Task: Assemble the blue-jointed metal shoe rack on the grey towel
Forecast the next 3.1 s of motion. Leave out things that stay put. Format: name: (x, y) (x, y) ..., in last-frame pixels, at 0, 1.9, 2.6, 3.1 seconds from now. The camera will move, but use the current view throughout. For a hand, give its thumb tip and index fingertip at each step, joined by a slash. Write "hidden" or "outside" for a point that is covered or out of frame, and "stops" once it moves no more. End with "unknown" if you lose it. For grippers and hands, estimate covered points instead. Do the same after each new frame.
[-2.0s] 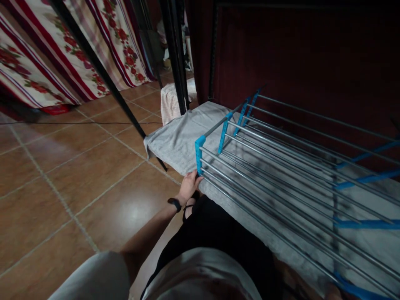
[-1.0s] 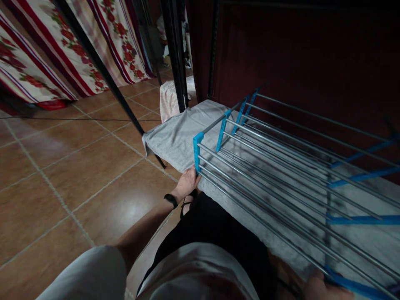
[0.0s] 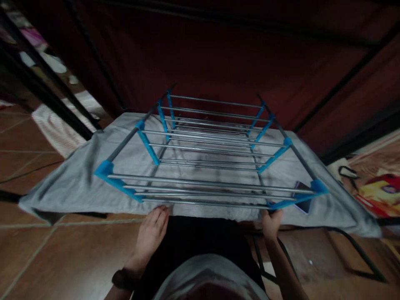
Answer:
left hand: (165, 217)/(169, 211) (283, 207)/(283, 206) (279, 204)/(279, 200) (282, 205)/(280, 200)
right hand: (265, 210)/(269, 207) (277, 206)/(275, 198) stops

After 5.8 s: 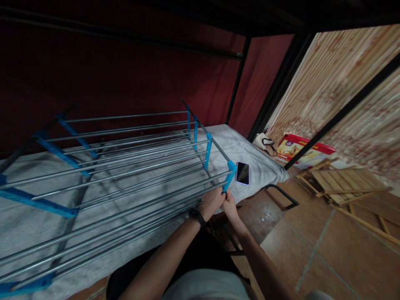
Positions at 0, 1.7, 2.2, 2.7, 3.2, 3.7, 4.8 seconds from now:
blue-jointed metal shoe rack: (138, 172) (155, 178) (155, 176) stops
left hand: (223, 194)/(222, 191) (51, 286)/(47, 292) (53, 290)/(45, 295) (53, 293)/(58, 281) (54, 295)/(62, 280) (60, 285)/(60, 281) (61, 288)/(58, 288)
right hand: (222, 198)/(218, 192) (222, 198)/(225, 194) (220, 202)/(223, 194) (210, 222)/(210, 217) (136, 247)/(128, 246) stops

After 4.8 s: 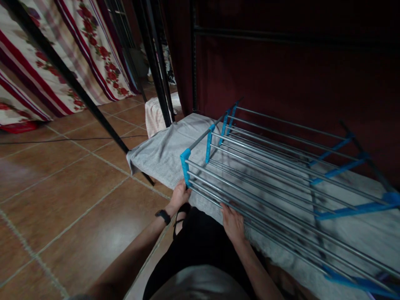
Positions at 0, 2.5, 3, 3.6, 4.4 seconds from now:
blue-jointed metal shoe rack: (272, 179) (267, 175) (265, 172) (261, 165) (258, 160)
right hand: (225, 211)/(220, 205) (259, 230)/(251, 222) (301, 227)/(285, 222) (243, 183)/(235, 172) (221, 167)/(218, 165)

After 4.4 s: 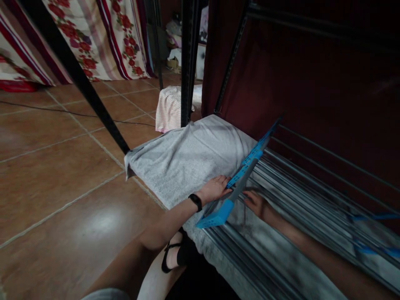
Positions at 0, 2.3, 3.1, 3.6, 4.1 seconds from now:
left hand: (232, 191)/(232, 180) (235, 188)/(238, 182) (237, 185)/(237, 182) stops
right hand: (245, 199)/(240, 194) (247, 193)/(243, 190) (246, 190)/(243, 192) (246, 191)/(243, 191) (249, 194)/(247, 188)

